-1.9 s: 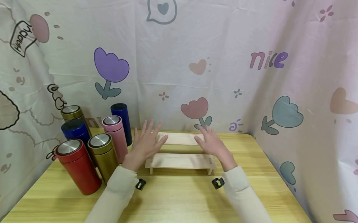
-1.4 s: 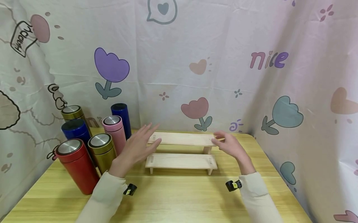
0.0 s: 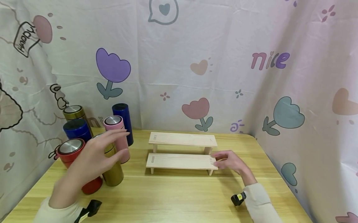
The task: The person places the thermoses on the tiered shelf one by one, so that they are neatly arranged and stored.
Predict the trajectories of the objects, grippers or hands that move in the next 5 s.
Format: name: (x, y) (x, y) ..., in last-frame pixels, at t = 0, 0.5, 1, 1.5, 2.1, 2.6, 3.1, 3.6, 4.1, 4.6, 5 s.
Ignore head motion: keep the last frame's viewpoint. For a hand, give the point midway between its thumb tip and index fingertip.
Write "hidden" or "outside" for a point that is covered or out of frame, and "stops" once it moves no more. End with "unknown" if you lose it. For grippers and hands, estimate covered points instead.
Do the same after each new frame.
gold thermos: (110, 164) (110, 164) (111, 160) (115, 160) (118, 160) (118, 159) (126, 152) (133, 148) (139, 146) (145, 142) (150, 143)
left hand: (123, 145) (106, 141) (110, 142) (115, 140) (120, 143) (118, 142) (122, 133) (129, 129) (138, 128) (144, 125) (150, 125)

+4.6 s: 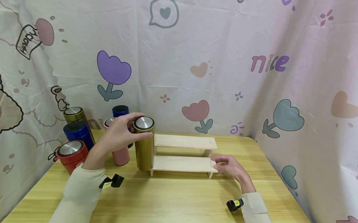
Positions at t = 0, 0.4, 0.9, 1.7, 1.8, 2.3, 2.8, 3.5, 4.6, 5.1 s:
gold thermos: (144, 144) (150, 144) (157, 142) (162, 140) (163, 140) (168, 132) (174, 128) (183, 122) (197, 121) (201, 120)
left hand: (144, 127) (150, 127) (157, 124) (163, 122) (164, 121) (168, 112) (175, 110) (185, 105) (202, 102) (207, 102)

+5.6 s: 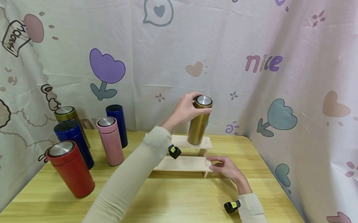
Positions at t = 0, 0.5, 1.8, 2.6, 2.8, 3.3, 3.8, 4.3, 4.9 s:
left hand: (205, 103) (207, 103) (208, 101) (207, 99) (207, 99) (198, 101) (183, 106) (170, 110) (150, 116)

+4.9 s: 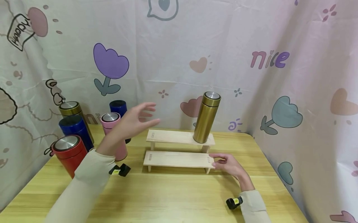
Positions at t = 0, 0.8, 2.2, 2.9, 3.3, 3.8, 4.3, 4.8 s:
red thermos: (72, 158) (72, 158) (72, 158) (72, 158) (78, 163) stops
left hand: (154, 113) (119, 117) (68, 131) (64, 148) (64, 156) (66, 160) stops

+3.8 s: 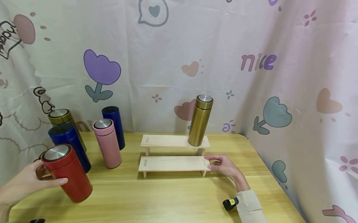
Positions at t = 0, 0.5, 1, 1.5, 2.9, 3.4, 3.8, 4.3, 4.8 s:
red thermos: (69, 173) (68, 175) (68, 174) (73, 172) (92, 162) (102, 156) (105, 155) (109, 152) (113, 151)
left hand: (56, 170) (57, 170) (58, 170) (62, 168) (86, 158) (96, 152) (100, 150) (105, 147) (110, 145)

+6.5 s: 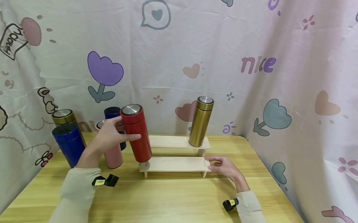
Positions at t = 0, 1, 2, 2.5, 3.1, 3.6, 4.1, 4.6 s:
red thermos: (138, 134) (150, 129) (159, 126) (162, 125) (166, 124) (169, 123) (172, 121) (173, 121)
left hand: (132, 127) (146, 123) (156, 119) (160, 118) (164, 116) (168, 115) (171, 114) (172, 112)

